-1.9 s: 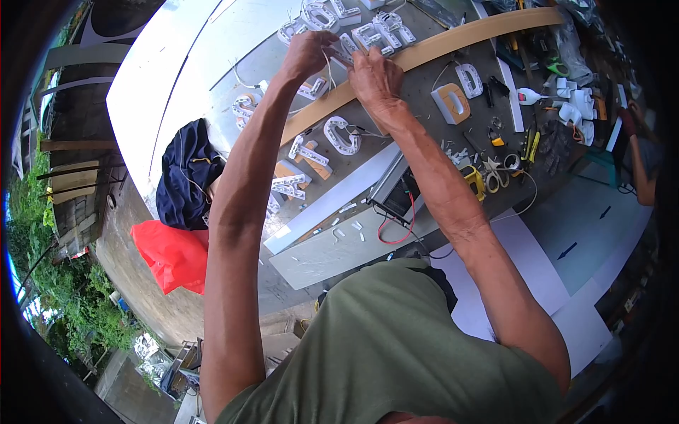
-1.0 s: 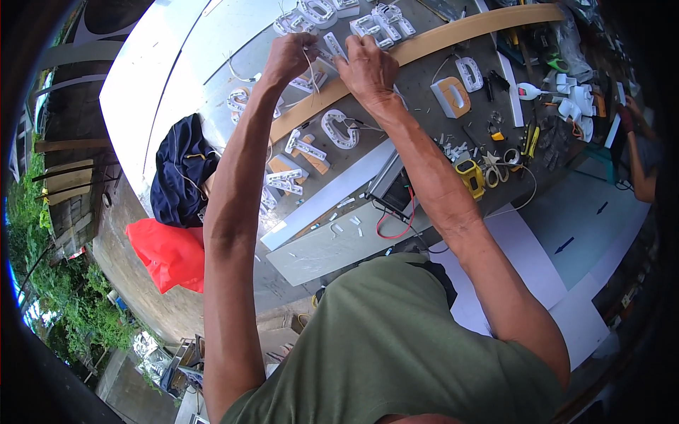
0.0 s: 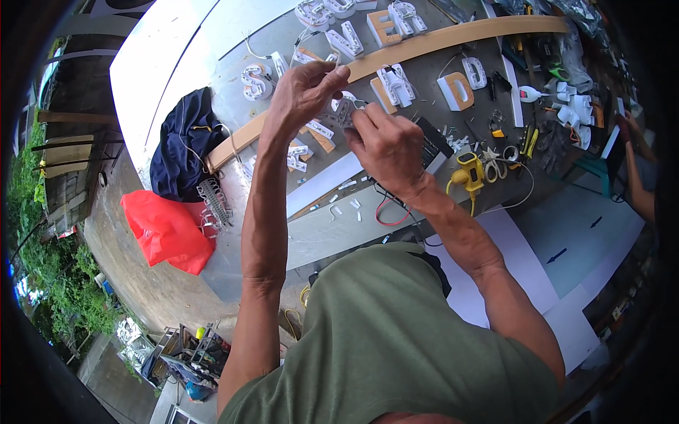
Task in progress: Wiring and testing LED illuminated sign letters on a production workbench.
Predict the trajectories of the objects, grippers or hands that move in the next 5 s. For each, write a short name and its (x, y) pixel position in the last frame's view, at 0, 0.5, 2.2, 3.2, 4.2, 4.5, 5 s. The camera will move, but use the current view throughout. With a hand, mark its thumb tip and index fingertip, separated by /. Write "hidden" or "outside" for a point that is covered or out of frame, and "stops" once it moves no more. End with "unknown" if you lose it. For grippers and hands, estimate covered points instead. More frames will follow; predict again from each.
white LED letter E: (343, 113) (335, 216) (334, 233) stops
red and black power supply test lead: (390, 217) (390, 217) (401, 208) (372, 230) (369, 231) (369, 227) (372, 220)
left hand: (346, 69)/(340, 73) (316, 172)/(319, 167) (341, 212)/(339, 206) (343, 214)/(339, 206) (348, 220)/(346, 212) (350, 223)/(348, 215) (354, 223)/(353, 217)
right hand: (355, 132)/(363, 131) (348, 220)/(352, 218) (409, 157)/(415, 148) (375, 207)/(369, 199) (363, 222)/(352, 207) (363, 221)/(353, 213) (366, 220)/(360, 213)

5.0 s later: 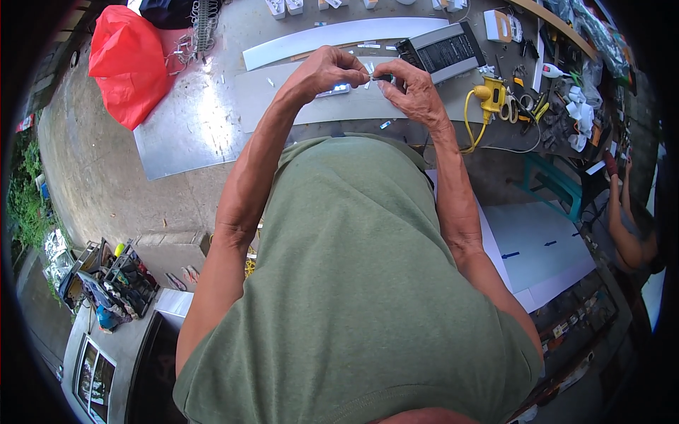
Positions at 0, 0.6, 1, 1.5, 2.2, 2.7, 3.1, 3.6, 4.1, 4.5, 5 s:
white LED letter E: (334, 89) (337, 83) (339, 83) (340, 82) (336, 76) outside outside outside outside outside outside
red and black power supply test lead: (390, 84) (398, 91) (403, 93) (398, 89) (409, 60) stops
left hand: (368, 79)/(365, 78) (364, 67)/(363, 61) (361, 70)/(358, 63) (352, 58)/(347, 56) (333, 54)/(331, 53) (335, 22)/(335, 8) (325, 84)/(328, 80) stops
right hand: (380, 85)/(376, 74) (380, 73)/(376, 62) (378, 77)/(371, 67) (386, 76)/(387, 61) (335, 95)/(333, 85) outside outside outside outside outside outside

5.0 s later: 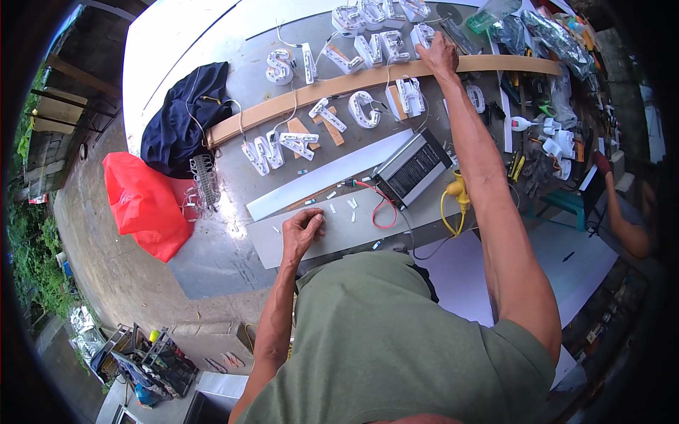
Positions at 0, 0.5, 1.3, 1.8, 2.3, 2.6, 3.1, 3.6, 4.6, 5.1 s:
white LED letter R: (423, 39) (450, 36) (333, 223) (337, 231) (342, 235) stops
left hand: (319, 216)/(321, 211) (318, 217)/(319, 211) (283, 208)/(292, 203) (316, 211)/(322, 204) (328, 217)/(331, 215) (337, 214)/(338, 209) (329, 210)/(330, 212) (335, 214)/(335, 211) (324, 209)/(323, 197) (317, 204)/(318, 199)
right hand: (418, 47)/(434, 37) (445, 46)/(466, 32) (348, 233)/(336, 212) (347, 223)/(349, 197) (345, 215)/(345, 207) (346, 216)/(350, 212) (349, 221)/(353, 214) (343, 215)/(348, 215) (388, 228)/(384, 225) (381, 202)/(380, 195)

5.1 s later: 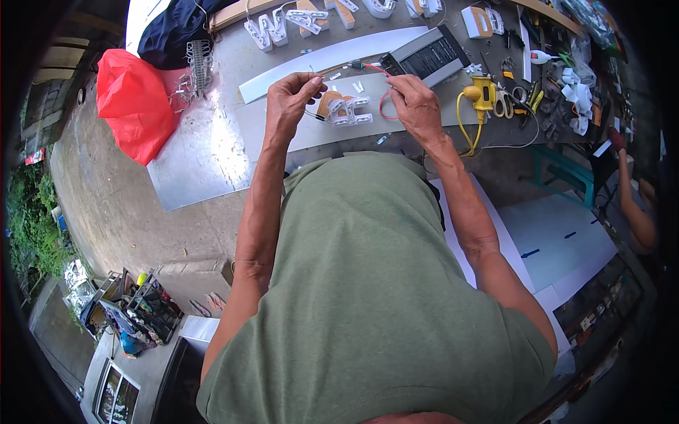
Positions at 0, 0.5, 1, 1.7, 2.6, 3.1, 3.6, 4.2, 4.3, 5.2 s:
red and black power supply test lead: (386, 83) (364, 69) (373, 84) (371, 84) (355, 93) (356, 94) (361, 95) (388, 93) (388, 91) (395, 85)
left hand: (319, 78)/(320, 78) (322, 79)/(323, 81) (330, 80)/(329, 80) (334, 82)/(333, 83) (341, 94)/(341, 93) (344, 97)/(341, 97) (344, 98)/(343, 97) (336, 83)/(335, 83) (331, 78)/(332, 76) (313, 95)/(309, 94)
right hand: (392, 89)/(391, 81) (366, 71)/(365, 66) (372, 85)/(371, 73) (368, 87)/(367, 75) (361, 97)/(341, 72) (360, 98)/(349, 85) (362, 101)/(352, 90) (383, 78)/(380, 60) (388, 75)/(391, 56) (340, 125)/(333, 93)

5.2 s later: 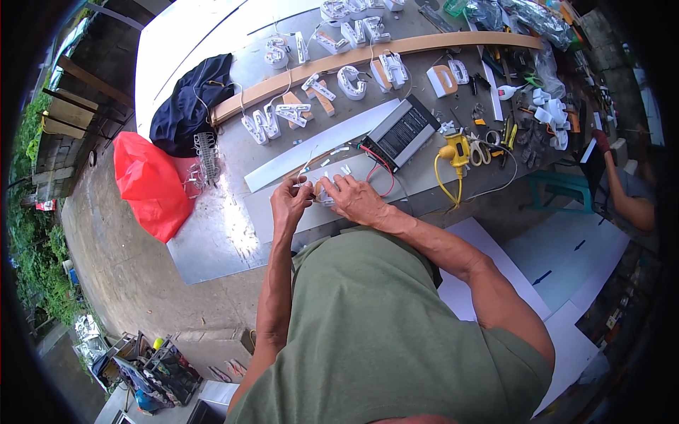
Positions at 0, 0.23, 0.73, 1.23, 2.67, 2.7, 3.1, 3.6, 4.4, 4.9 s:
white LED letter R: (327, 191) (330, 191) (410, 28) (392, 21) (392, 27) (392, 27) (392, 27) hidden hidden hidden
white LED letter D: hidden hidden hidden hidden hidden hidden (341, 177) (333, 205) stops
left hand: (308, 182)/(305, 180) (308, 183)/(310, 182) (296, 186)/(304, 188) (296, 189)/(305, 193) (304, 192)/(311, 194) (307, 191)/(314, 193) (266, 141)/(291, 131) (298, 174)/(308, 169) (326, 183)/(319, 170) (316, 182)/(319, 185)
right hand: (335, 205)/(325, 179) (341, 206)/(327, 181) (407, 43)/(421, 22) (395, 28)/(407, 21) outside outside (327, 170)/(324, 164) (329, 181)/(324, 165) (324, 175)/(324, 169) (335, 183)/(336, 191)

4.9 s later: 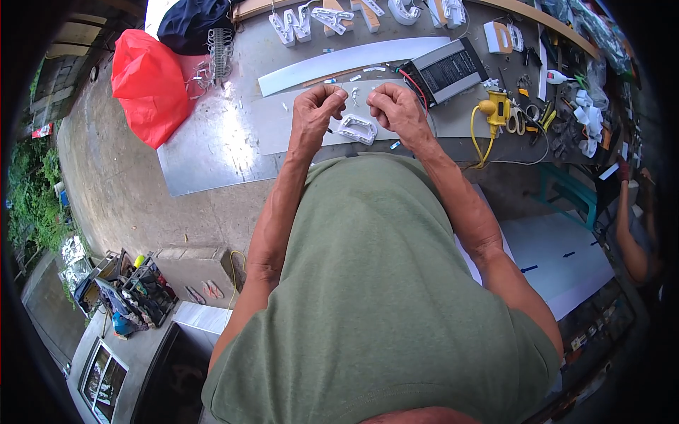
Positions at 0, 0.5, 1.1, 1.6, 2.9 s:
red and black power supply test lead: (415, 86) (415, 86) (415, 86) (415, 86) (398, 101)
left hand: (343, 93)/(345, 98) (349, 100)/(352, 104) (358, 116)/(359, 117) (364, 117)/(362, 108) (345, 98)/(345, 98)
right hand: (365, 99)/(364, 109) (358, 107)/(364, 105) (370, 109)/(365, 105) (382, 116)/(383, 126) (399, 70)/(402, 68)

